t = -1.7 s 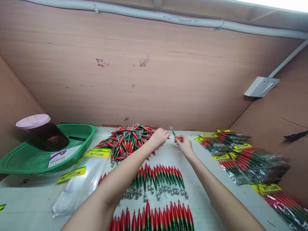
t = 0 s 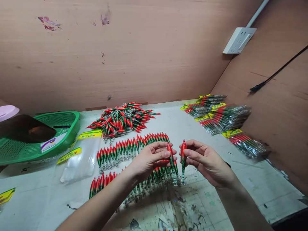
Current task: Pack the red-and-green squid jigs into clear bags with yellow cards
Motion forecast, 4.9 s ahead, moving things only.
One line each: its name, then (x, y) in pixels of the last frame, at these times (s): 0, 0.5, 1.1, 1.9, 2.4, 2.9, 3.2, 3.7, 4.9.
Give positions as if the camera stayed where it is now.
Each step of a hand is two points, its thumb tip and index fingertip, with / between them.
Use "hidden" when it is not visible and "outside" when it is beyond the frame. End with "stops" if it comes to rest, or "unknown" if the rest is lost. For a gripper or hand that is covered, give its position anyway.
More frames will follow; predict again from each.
clear bag with yellow card: hidden hidden hidden hidden hidden (19, 199) (80, 187) (110, 194) (102, 203)
red-and-green squid jig: (183, 158) (181, 167) (175, 142) (171, 141) stops
red-and-green squid jig: (171, 160) (170, 168) (160, 167) (174, 171) (184, 174) (184, 174) (194, 162) (131, 215) (99, 215)
left hand: (173, 152)/(171, 146) (171, 160)/(172, 151) (162, 159)/(160, 153) (180, 167)/(180, 162) (67, 174)/(54, 176) (37, 204)/(35, 203) (87, 201)/(85, 193) (113, 186)/(107, 183) (102, 196)/(119, 183)
right hand: (185, 152)/(182, 148) (182, 160)/(178, 155) (170, 133)/(171, 133) (180, 149)/(182, 152) unknown

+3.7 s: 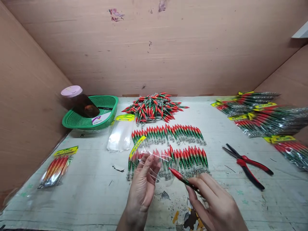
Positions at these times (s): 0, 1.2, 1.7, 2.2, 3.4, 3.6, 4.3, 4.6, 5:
red-and-green squid jig: (182, 179) (154, 173) (155, 172) (156, 171) (154, 167) (155, 164) (154, 166) (156, 168) (156, 166)
left hand: (152, 159)/(148, 155) (152, 161)/(160, 157) (152, 160)/(161, 155) (152, 159)/(165, 159) (162, 163)/(167, 161) (159, 161)/(163, 159) (164, 164)/(170, 162) (168, 166)/(173, 162) (164, 164)/(169, 161)
right hand: (190, 190)/(185, 185) (174, 180)/(172, 175) (174, 182)/(171, 174) (179, 179)/(168, 169) (174, 178)/(165, 174) (175, 177)/(168, 168) (177, 171)/(178, 169) (175, 172)/(180, 174) (179, 176)/(175, 169)

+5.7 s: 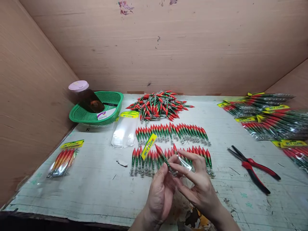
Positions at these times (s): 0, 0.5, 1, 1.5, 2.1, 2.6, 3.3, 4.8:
clear bag with yellow card: (163, 161) (159, 161) (160, 159) (156, 163) (165, 165) (165, 163) (163, 161) (159, 160)
red-and-green squid jig: (209, 159) (209, 159) (209, 159) (209, 159) (215, 160) (199, 159) (173, 156) (162, 162)
red-and-green squid jig: (164, 158) (158, 163) (157, 162) (153, 165) (157, 163) (159, 165) stops
left hand: (164, 162)/(173, 158) (154, 161)/(159, 155) (155, 157)/(158, 154) (154, 158)/(156, 152) (159, 157)/(163, 152) (164, 158)/(165, 152) (163, 159)/(166, 151) (169, 162)/(167, 156)
right hand: (178, 176)/(172, 166) (174, 177)/(166, 167) (169, 177)/(165, 165) (207, 177)/(201, 171) (222, 176)/(221, 175) unknown

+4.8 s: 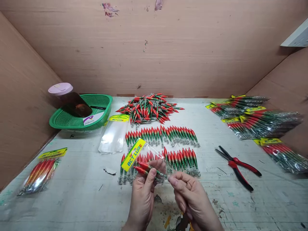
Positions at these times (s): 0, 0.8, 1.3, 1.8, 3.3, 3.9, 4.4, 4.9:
clear bag with yellow card: (147, 166) (150, 168) (153, 167) (156, 169) (155, 173) (151, 169) (147, 168) (147, 169)
pair of red-and-green squid jigs: (193, 158) (195, 160) (208, 173) hidden (159, 167) (154, 163) (150, 162) (150, 162)
red-and-green squid jig: hidden hidden (190, 160) (190, 160) (190, 160) (206, 189) (180, 184) (181, 183)
left hand: (157, 168)/(156, 162) (152, 165)/(152, 160) (152, 165)/(153, 158) (156, 163)/(159, 158) (153, 165)/(157, 160) (151, 161)/(154, 156) (149, 161)/(150, 154) (147, 161)/(149, 153)
right hand: (169, 178)/(167, 184) (203, 177)/(202, 175) (228, 197)/(227, 191) unknown

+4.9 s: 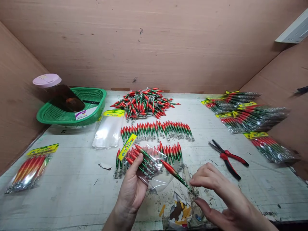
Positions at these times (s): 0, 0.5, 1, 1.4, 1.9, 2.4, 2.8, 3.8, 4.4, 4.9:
clear bag with yellow card: (142, 163) (97, 163) (91, 166) (116, 168) (140, 162) (145, 160) (147, 163) (146, 160) (147, 158) (149, 161)
pair of red-and-green squid jigs: (145, 156) (101, 157) (96, 160) (116, 162) (141, 158) (145, 157) (147, 160) hidden hidden hidden
red-and-green squid jig: (175, 174) (190, 168) (190, 159) (191, 151) stops
red-and-green squid jig: (180, 152) (180, 152) (180, 152) (180, 152) (191, 151) (168, 182) (158, 163) (156, 158) stops
left hand: (143, 155)/(145, 148) (104, 159)/(107, 152) (98, 162)/(97, 155) (112, 165)/(114, 153) (140, 158)/(142, 151) (149, 157)/(149, 152) (152, 158)/(151, 154) (153, 155)/(152, 149) (158, 156)/(155, 149) (160, 159)/(156, 152)
right hand: (201, 194)/(192, 187) (209, 196)/(202, 190) (198, 179)/(195, 174) (193, 167)/(189, 163) (198, 171)/(196, 167) (183, 201)/(179, 206) (175, 181)/(171, 182) (174, 176)/(172, 180) (172, 178)/(167, 173) (172, 177)/(168, 174)

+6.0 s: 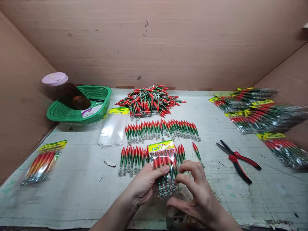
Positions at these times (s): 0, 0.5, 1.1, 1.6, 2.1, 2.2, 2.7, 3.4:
clear bag with yellow card: (164, 167) (223, 198) (222, 172) (221, 170) (221, 171) (221, 171) (220, 169) (219, 167)
red-and-green squid jig: (172, 164) (237, 205) (232, 176) (229, 174) (229, 174) (229, 174) (229, 175) (227, 170)
left hand: (173, 167)/(175, 162) (235, 199)/(231, 199) (204, 191)/(199, 196) (206, 187)/(201, 196) (200, 185)/(201, 186) (205, 189)/(215, 194) (213, 196)/(225, 187) (210, 198)/(230, 187)
right hand: (169, 194)/(175, 182) (228, 219)/(234, 225) (223, 200)/(220, 201) (212, 197)/(209, 204) outside/(294, 230) (259, 223)/(246, 210) (239, 208)/(238, 200) (237, 204)/(235, 200)

